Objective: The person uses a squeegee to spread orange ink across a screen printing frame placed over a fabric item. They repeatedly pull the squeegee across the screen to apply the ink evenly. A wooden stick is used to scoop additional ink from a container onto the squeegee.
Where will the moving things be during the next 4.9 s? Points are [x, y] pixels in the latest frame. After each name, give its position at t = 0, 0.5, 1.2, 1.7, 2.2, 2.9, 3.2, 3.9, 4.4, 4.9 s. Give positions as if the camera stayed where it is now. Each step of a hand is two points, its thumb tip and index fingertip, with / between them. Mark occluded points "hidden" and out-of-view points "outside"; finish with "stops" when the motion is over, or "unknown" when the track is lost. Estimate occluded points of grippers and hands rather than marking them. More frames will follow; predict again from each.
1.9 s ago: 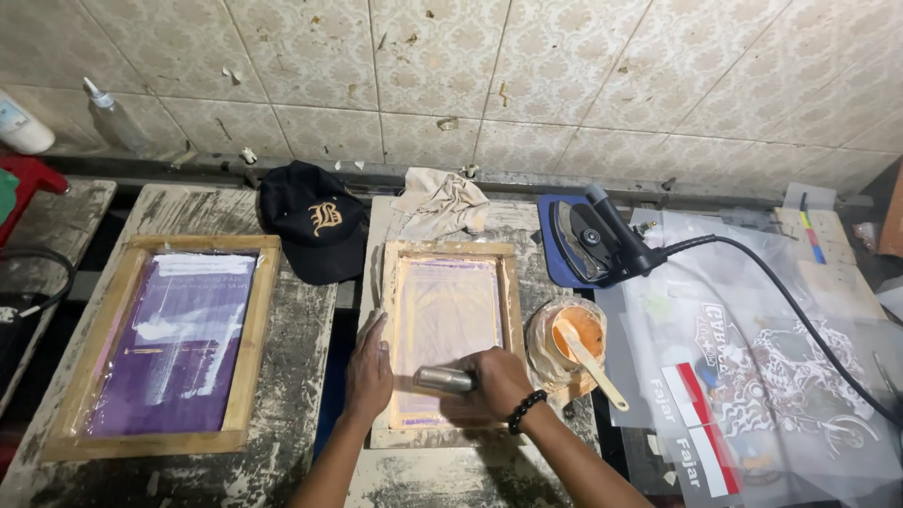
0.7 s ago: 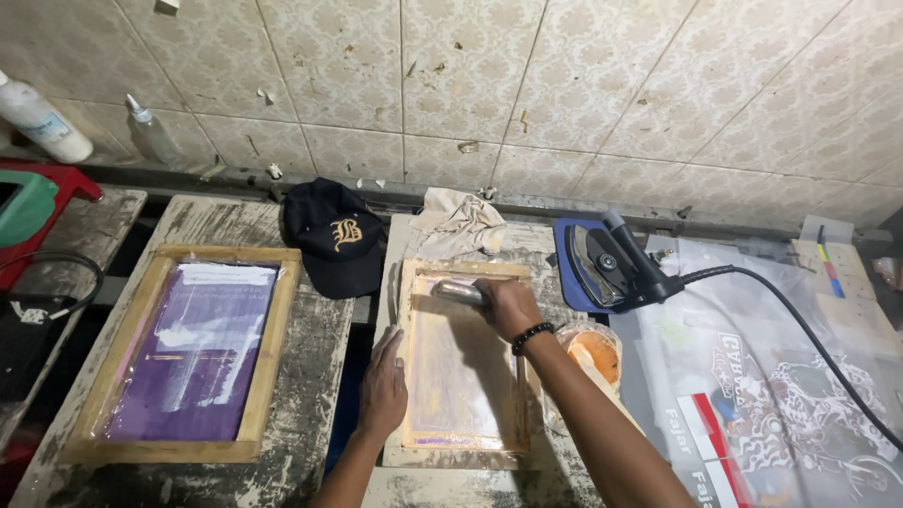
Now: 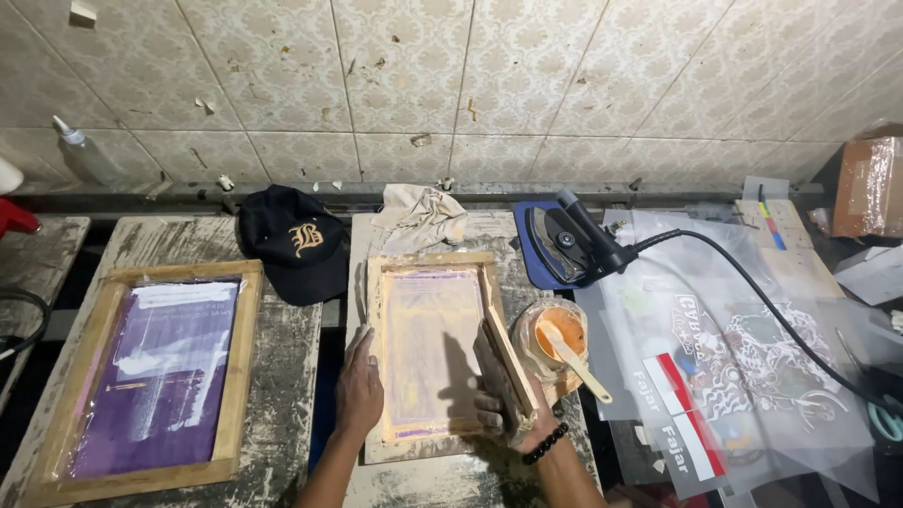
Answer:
metal-handled squeegee: [508, 370] [491, 384] [518, 346] [507, 348] [493, 362] [436, 333] [425, 297] [434, 328] [411, 306] [428, 318]
left hand: [372, 360]/[373, 329] [372, 358]/[370, 329] [376, 325]/[368, 297] [369, 323]/[365, 291] [370, 350]/[368, 322] [371, 352]/[366, 326] stops
right hand: [509, 358]/[474, 386] [505, 358]/[529, 365] [528, 318]/[532, 330] [505, 318]/[512, 328] [485, 344]/[498, 356] [440, 361]/[426, 330] [431, 296]/[426, 293] [433, 359]/[423, 325] [423, 306]/[424, 309] [424, 359]/[421, 309]

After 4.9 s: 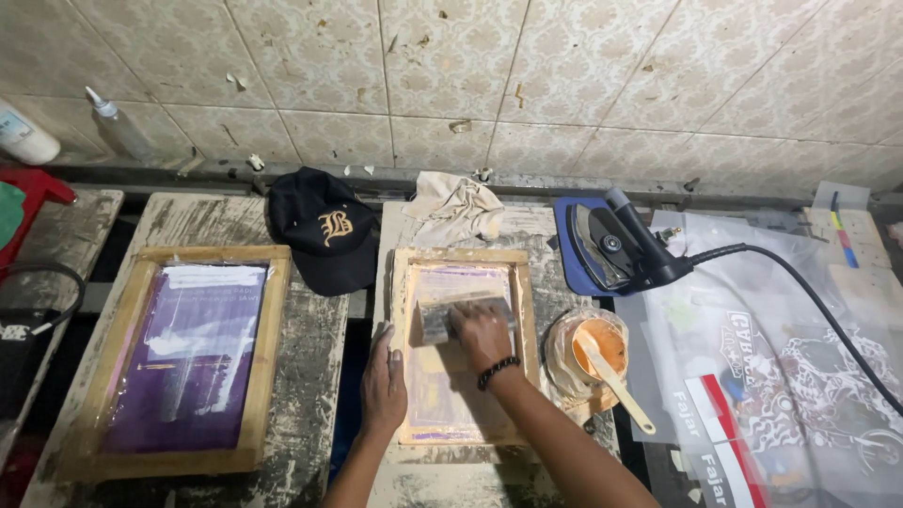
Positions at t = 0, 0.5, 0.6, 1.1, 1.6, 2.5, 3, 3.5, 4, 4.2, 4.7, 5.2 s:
metal-handled squeegee: [457, 319] [445, 292] [444, 317] [458, 319] [445, 293] [451, 309] [454, 392] [525, 393] [521, 401] [540, 380] [536, 372] [511, 379]
left hand: [394, 353]/[392, 327] [395, 353]/[393, 327] [396, 351]/[394, 326] [394, 351]/[392, 325] [395, 352]/[392, 326] [395, 352]/[393, 327] [393, 351]/[392, 327] [396, 354]/[393, 324] [402, 356]/[393, 322] [409, 339]/[397, 309] [407, 338]/[399, 305] [399, 353]/[397, 322]
right hand: [450, 361]/[450, 309] [463, 290]/[457, 293] [464, 311]/[461, 317] [460, 338]/[454, 314] [460, 289]/[461, 296] [467, 302]/[465, 314] [466, 386]/[461, 378] [527, 371]/[551, 367] [526, 382]/[547, 385] [543, 367]/[550, 380] [545, 361]/[553, 377] [501, 376]/[509, 364]

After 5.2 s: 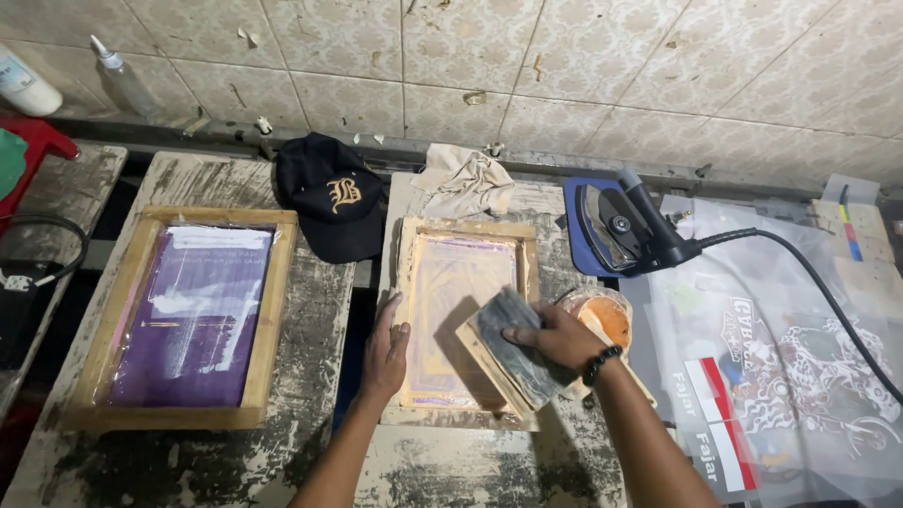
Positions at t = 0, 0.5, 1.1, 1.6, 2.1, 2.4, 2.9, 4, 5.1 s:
metal-handled squeegee: [514, 349] [460, 328] [450, 369] [478, 345] [464, 357] [462, 341] [473, 362] [444, 367] [517, 365]
right hand: [505, 344]/[512, 335] [481, 350]/[465, 318] [475, 367]/[475, 364] [466, 345]/[456, 320] [443, 351]/[439, 323] [472, 354]/[460, 325] [470, 369]/[464, 353] [450, 372]/[428, 356] [520, 369]/[508, 359]

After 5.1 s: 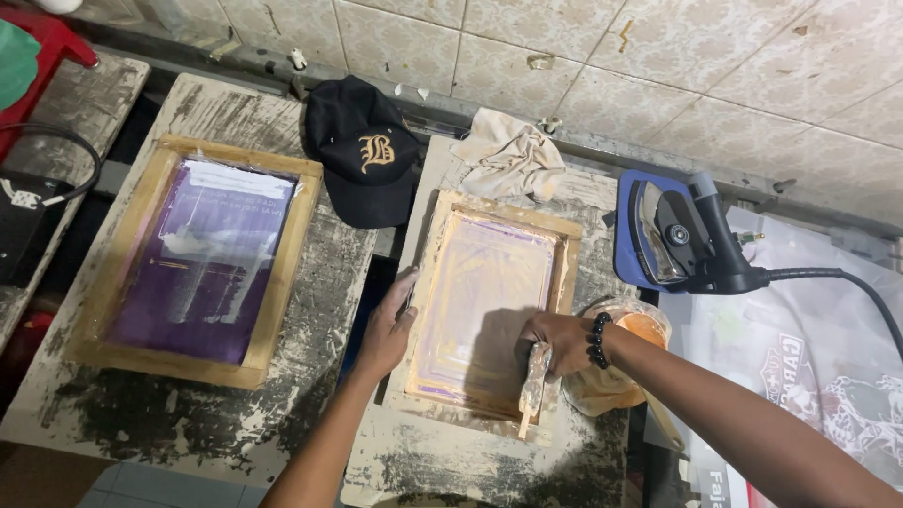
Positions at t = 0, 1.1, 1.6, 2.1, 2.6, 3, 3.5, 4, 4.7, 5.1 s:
metal-handled squeegee: [535, 378] [502, 296] [489, 305] [486, 320] [517, 258] [544, 253] [546, 306] [464, 335] [477, 350] [475, 355]
wooden ink stick: [662, 416] [662, 416] [662, 416] [662, 416] [662, 416] [662, 416] [662, 416] [662, 416] [623, 482] [608, 469]
left hand: [412, 304]/[418, 268] [411, 304]/[416, 267] [411, 305]/[415, 269] [412, 303]/[416, 268] [412, 306]/[416, 269] [412, 304]/[416, 269] [475, 387]/[476, 367] [441, 302]/[409, 299] [458, 298]/[433, 283] [461, 304]/[433, 288]
right hand: [537, 384]/[526, 369] [502, 304]/[492, 283] [488, 320]/[478, 304] [487, 350]/[476, 324] [517, 290]/[527, 260] [554, 262]/[554, 243] [549, 325]/[561, 318] [637, 438]/[673, 417] [669, 486]/[645, 480] [648, 468]/[632, 465]

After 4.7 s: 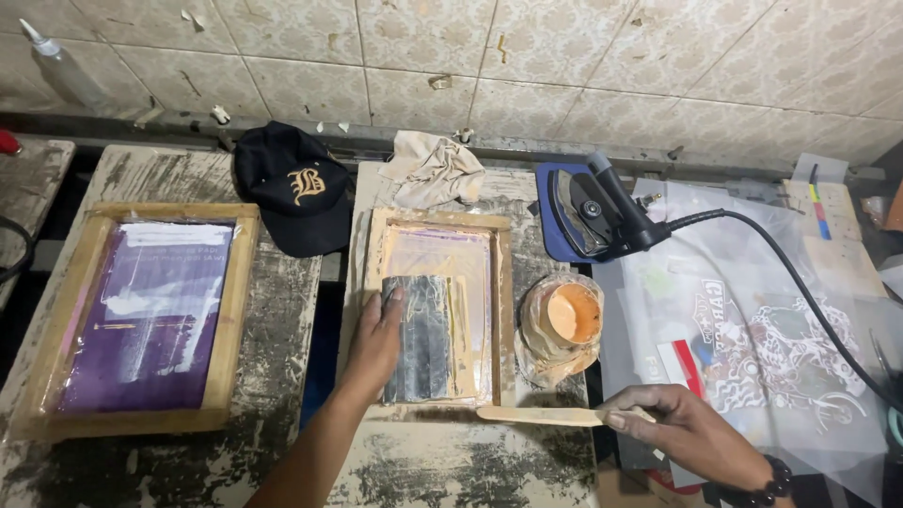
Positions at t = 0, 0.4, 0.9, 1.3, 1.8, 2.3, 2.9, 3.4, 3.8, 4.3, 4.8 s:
metal-handled squeegee: [426, 339] [424, 343] [422, 349] [419, 360] [417, 372] [413, 389] [396, 408] [369, 424] [362, 430] [367, 428] [379, 404]
wooden ink stick: [562, 416] [546, 406] [539, 406] [527, 397] [526, 381] [526, 346] [513, 305] [466, 302] [449, 302] [452, 315] [514, 370]
left hand: [396, 291]/[377, 288] [399, 295]/[378, 292] [398, 298]/[376, 292] [393, 308]/[373, 299] [391, 321]/[370, 308] [386, 341]/[368, 324] [368, 357]/[368, 336] [334, 374]/[320, 366] [329, 376]/[318, 366] [331, 373]/[322, 360] [344, 354]/[335, 343]
right hand: [613, 419]/[594, 421] [591, 406]/[579, 410] [586, 405]/[570, 404] [578, 393]/[570, 402] [574, 377]/[567, 383] [577, 346]/[565, 349] [547, 327]/[547, 326] [499, 338]/[488, 320] [492, 378]/[464, 326] [484, 392]/[456, 351] [554, 417]/[548, 430]

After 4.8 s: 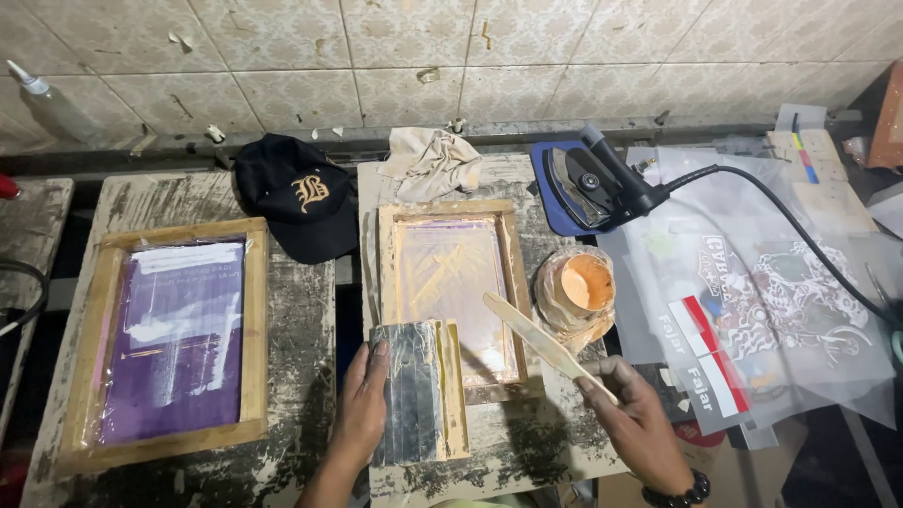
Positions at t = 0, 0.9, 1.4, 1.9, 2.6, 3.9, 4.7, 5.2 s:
metal-handled squeegee: [418, 392] [427, 360] [486, 329] [518, 241] [448, 250] [447, 287] [440, 256] [452, 276]
wooden ink stick: [543, 343] [638, 309] [614, 307] stops
left hand: [379, 348]/[364, 341] [390, 344]/[390, 340] [460, 353]/[459, 353] [421, 366]/[408, 361] [390, 318]/[376, 295] stops
right hand: [588, 381]/[584, 394] [662, 337]/[666, 326] [500, 385]/[512, 357] [527, 239]/[528, 239] [457, 255]/[449, 247] [454, 282]/[448, 284] [452, 254]/[441, 250] [451, 276]/[446, 267]

